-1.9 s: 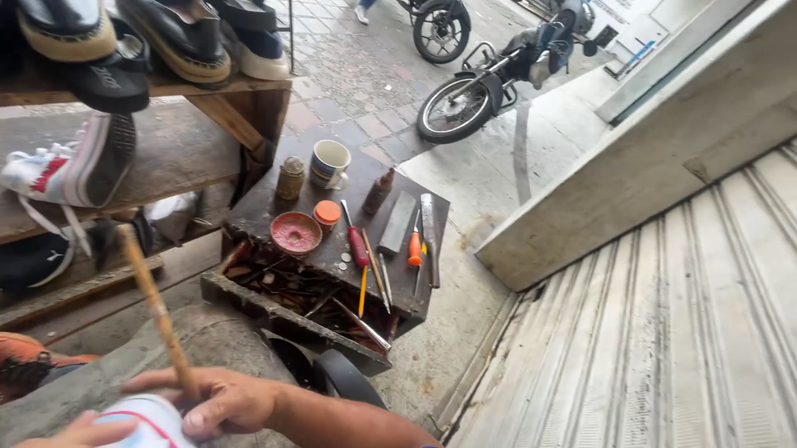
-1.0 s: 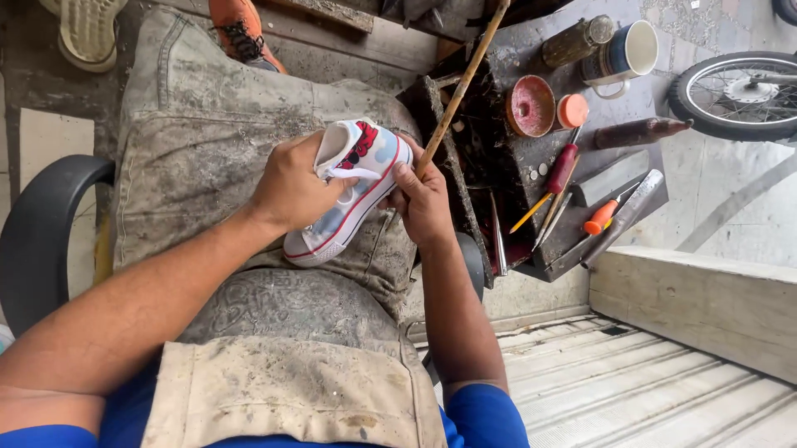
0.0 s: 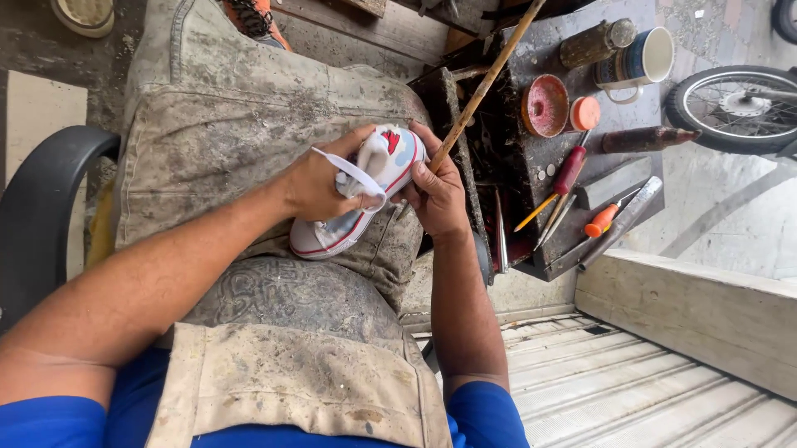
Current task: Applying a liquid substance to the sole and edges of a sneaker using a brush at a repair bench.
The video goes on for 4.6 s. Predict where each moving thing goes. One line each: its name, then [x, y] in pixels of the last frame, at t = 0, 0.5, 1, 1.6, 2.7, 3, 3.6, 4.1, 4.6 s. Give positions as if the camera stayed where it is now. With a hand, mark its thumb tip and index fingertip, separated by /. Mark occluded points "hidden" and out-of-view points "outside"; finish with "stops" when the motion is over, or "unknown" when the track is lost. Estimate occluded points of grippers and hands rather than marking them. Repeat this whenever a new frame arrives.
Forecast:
white high-top sneaker with red trim: [359, 193] [358, 191] [362, 189] [354, 188] [347, 186] [349, 193] [330, 187] [335, 170] [332, 172]
long wooden-handled brush: [471, 109] [457, 98] [448, 103] [443, 93] [454, 100] [463, 100] [668, 201] [676, 146] [675, 86]
left hand: [377, 201]/[380, 125] [360, 173]/[374, 115] [399, 226]/[400, 94] [308, 189]/[345, 134] [366, 172]/[309, 73] [378, 188]/[363, 102] [341, 159]/[351, 106] [345, 152]/[344, 89] [342, 157]/[340, 93]
right hand: [415, 164]/[416, 128] [392, 168]/[409, 132] [390, 170]/[404, 138] [389, 169]/[401, 140] [384, 174]/[397, 142] [386, 179]/[397, 141] [573, 166]/[547, 162] [577, 120]/[592, 113] [580, 92]/[588, 95]

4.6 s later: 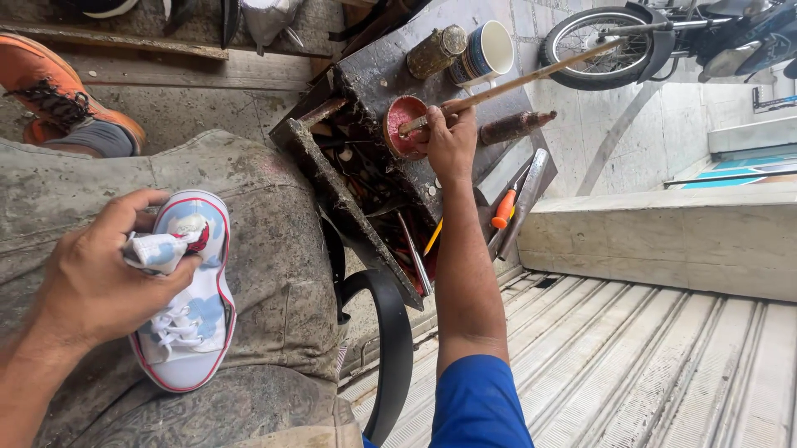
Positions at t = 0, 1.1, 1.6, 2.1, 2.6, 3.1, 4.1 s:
white high-top sneaker with red trim: [184, 289] [193, 308] [197, 309] [200, 306] [202, 309] [202, 307] [216, 308]
long wooden-handled brush: [513, 85] [407, 364] [335, 405] [336, 401] [357, 408] [362, 395] [545, 215]
left hand: [192, 268]/[163, 198] [199, 265]/[190, 211] [198, 269]/[196, 215] [200, 271]/[195, 213] [196, 277]/[197, 220] [193, 276]/[198, 217] [221, 296]/[194, 242]
right hand: [435, 108]/[443, 109] [274, 309]/[271, 321] [263, 311]/[252, 324] [262, 312]/[258, 323] [258, 324]/[252, 336] [267, 313]/[261, 323] [444, 175]/[452, 173]

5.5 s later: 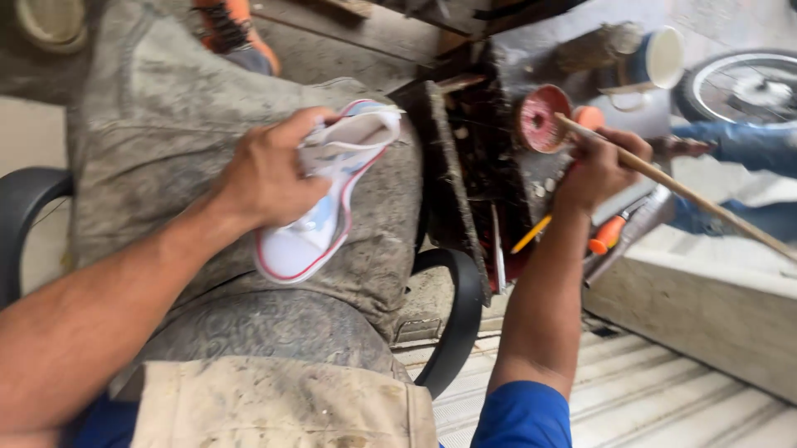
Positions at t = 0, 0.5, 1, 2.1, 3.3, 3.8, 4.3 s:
white high-top sneaker with red trim: [324, 193] [335, 197] [338, 212] [328, 235] [331, 223] [332, 232] [342, 229]
long wooden-handled brush: [675, 187] [558, 287] [494, 335] [472, 344] [490, 322] [523, 330] [513, 323]
left hand: [316, 178]/[330, 121] [346, 177]/[370, 131] [343, 195]/[369, 141] [329, 218]/[356, 176] [330, 225]/[332, 200] [337, 222]/[343, 197] [336, 219]/[363, 174]
right hand: [590, 140]/[601, 137] [437, 258]/[448, 253] [377, 250]/[374, 255] [383, 245]/[382, 249] [402, 260]/[414, 262] [387, 273]/[391, 276] [375, 286]/[377, 288]

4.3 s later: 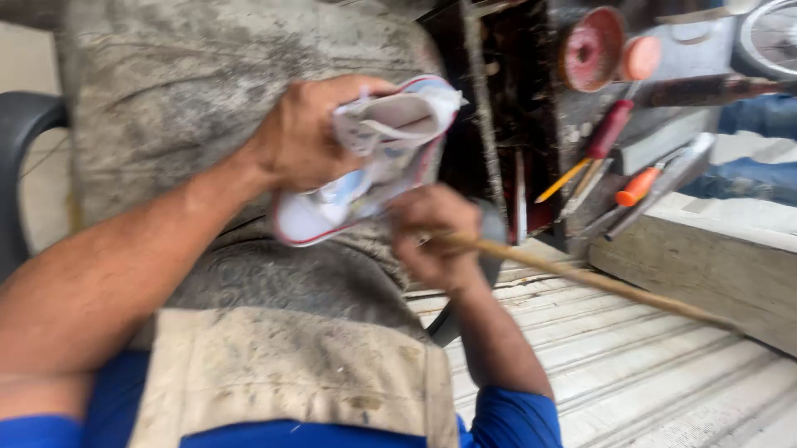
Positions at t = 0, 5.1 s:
long wooden-handled brush: [554, 268] [630, 124]
right hand: [404, 225]/[406, 227] [625, 150]/[638, 147]

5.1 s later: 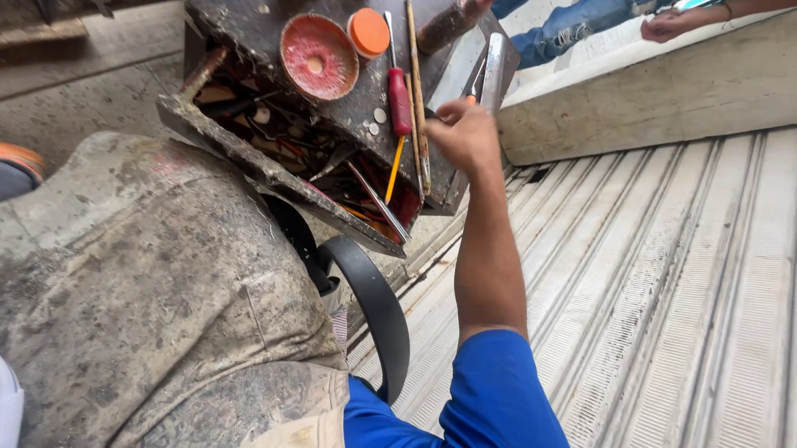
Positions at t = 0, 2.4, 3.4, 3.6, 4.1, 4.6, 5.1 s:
white high-top sneaker with red trim: hidden [18, 342] [153, 317] [155, 317] [158, 307] [156, 319] [174, 315]
long wooden-handled brush: [417, 93] [485, 24] [447, 342] [465, 354] [446, 338] [425, 302] [360, 222]
right hand: [429, 118]/[439, 105] [385, 46]/[398, 45] [265, 337]/[291, 320] [271, 319]/[306, 310] [271, 333]/[302, 320] [248, 344]/[271, 333] [235, 328]/[267, 299]

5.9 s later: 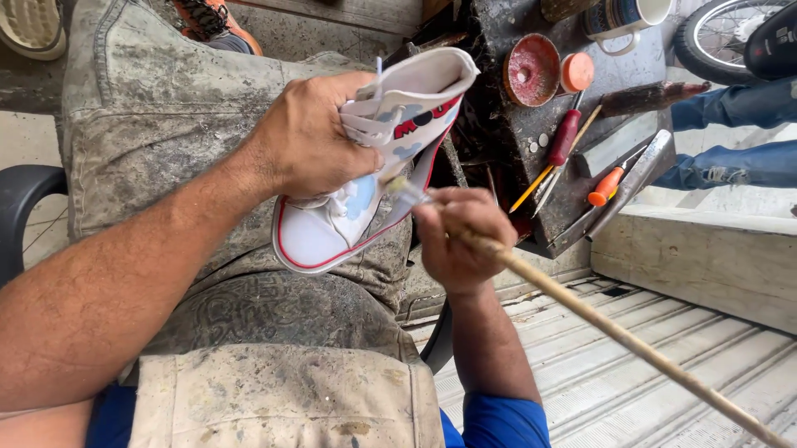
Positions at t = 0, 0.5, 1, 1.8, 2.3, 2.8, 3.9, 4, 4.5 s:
white high-top sneaker with red trim: [371, 164] [364, 157] [356, 164] [354, 170] [378, 170] [399, 153] [388, 69] [392, 79] [408, 138]
long wooden-handled brush: [585, 311] [472, 316] [443, 302] [584, 257] [527, 183] [556, 279] [676, 152] [686, 175] [543, 240]
left hand: [372, 154]/[383, 127] [363, 160]/[356, 135] [352, 170]/[352, 138] [354, 168]/[352, 142] [391, 165]/[399, 103] [389, 153]/[398, 105] [412, 60]/[406, 44] [408, 72]/[399, 39] [383, 129]/[406, 107]
right hand: [426, 204]/[453, 213] [422, 191]/[443, 208] [416, 186]/[413, 195] [420, 196]/[440, 204] [373, 223]/[391, 219] [412, 205]/[421, 210] [599, 90]/[603, 99] [611, 108]/[619, 118] [440, 196]/[453, 194]

